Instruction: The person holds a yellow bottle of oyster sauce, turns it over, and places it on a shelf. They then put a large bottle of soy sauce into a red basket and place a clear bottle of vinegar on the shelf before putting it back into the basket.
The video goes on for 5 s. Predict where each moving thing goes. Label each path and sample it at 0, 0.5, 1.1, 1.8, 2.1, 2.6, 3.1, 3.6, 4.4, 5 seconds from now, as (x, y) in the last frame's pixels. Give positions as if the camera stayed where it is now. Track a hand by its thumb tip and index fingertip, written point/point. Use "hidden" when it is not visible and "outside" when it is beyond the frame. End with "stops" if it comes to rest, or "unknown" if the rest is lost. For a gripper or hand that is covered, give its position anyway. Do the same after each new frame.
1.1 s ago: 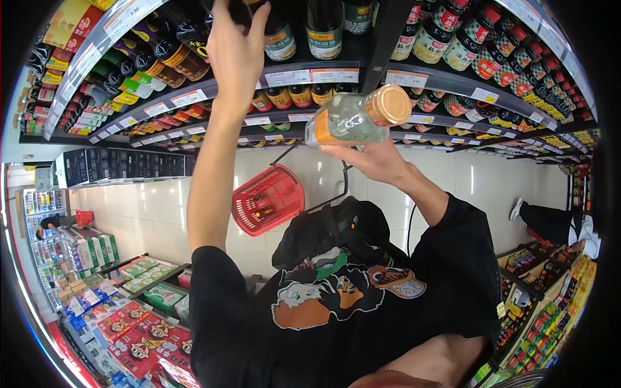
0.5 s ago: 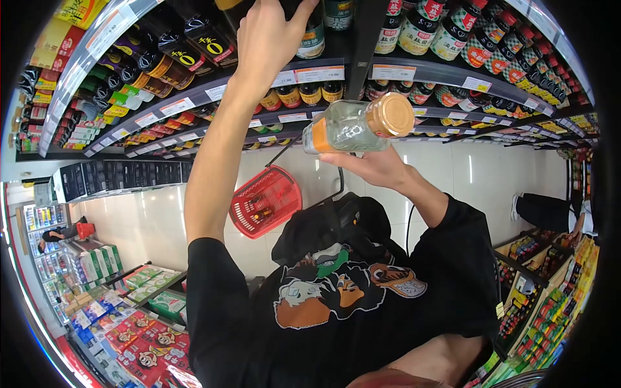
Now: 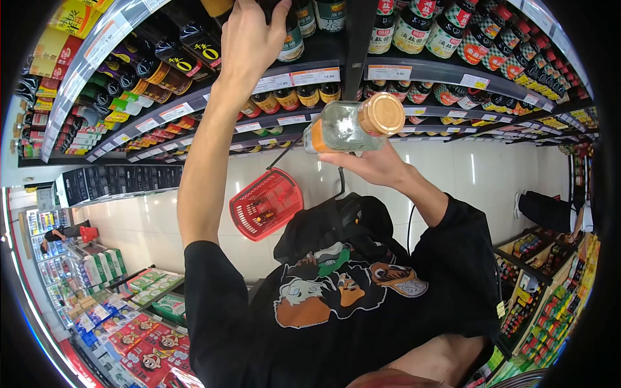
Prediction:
clear vinegar bottle with gold cap: (351, 126) (345, 129) (346, 122) (304, 77) (303, 70) (303, 28) (319, 16) (324, 17) (328, 14) (329, 14)
dark soy sauce bottle with teal label: (287, 31) (285, 32) (298, 39) stops
left hand: outside (279, 1)/outside (307, 64)/(284, 32) (318, 99)/(297, 49) (321, 86)/(299, 36) (331, 50)/(295, 12) (335, 9)/outside outside outside outside
right hand: (325, 160)/(324, 135) (319, 167)/(324, 116) (323, 154)/(336, 106) (314, 88)/(317, 49) (318, 87)/(332, 36) (415, 64)/(432, 34) outside outside outside (411, 16)/(404, 5)

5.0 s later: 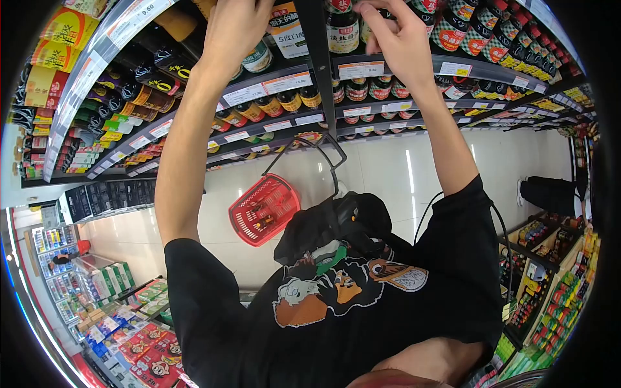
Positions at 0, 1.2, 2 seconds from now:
clear vinegar bottle with gold cap: (284, 21) (283, 37) hidden
left hand: outside (273, 114)/(263, 103) (255, 264)/(257, 267)
right hand: (365, 9)/outside (373, 77)/(372, 54) (264, 227)/(262, 225)

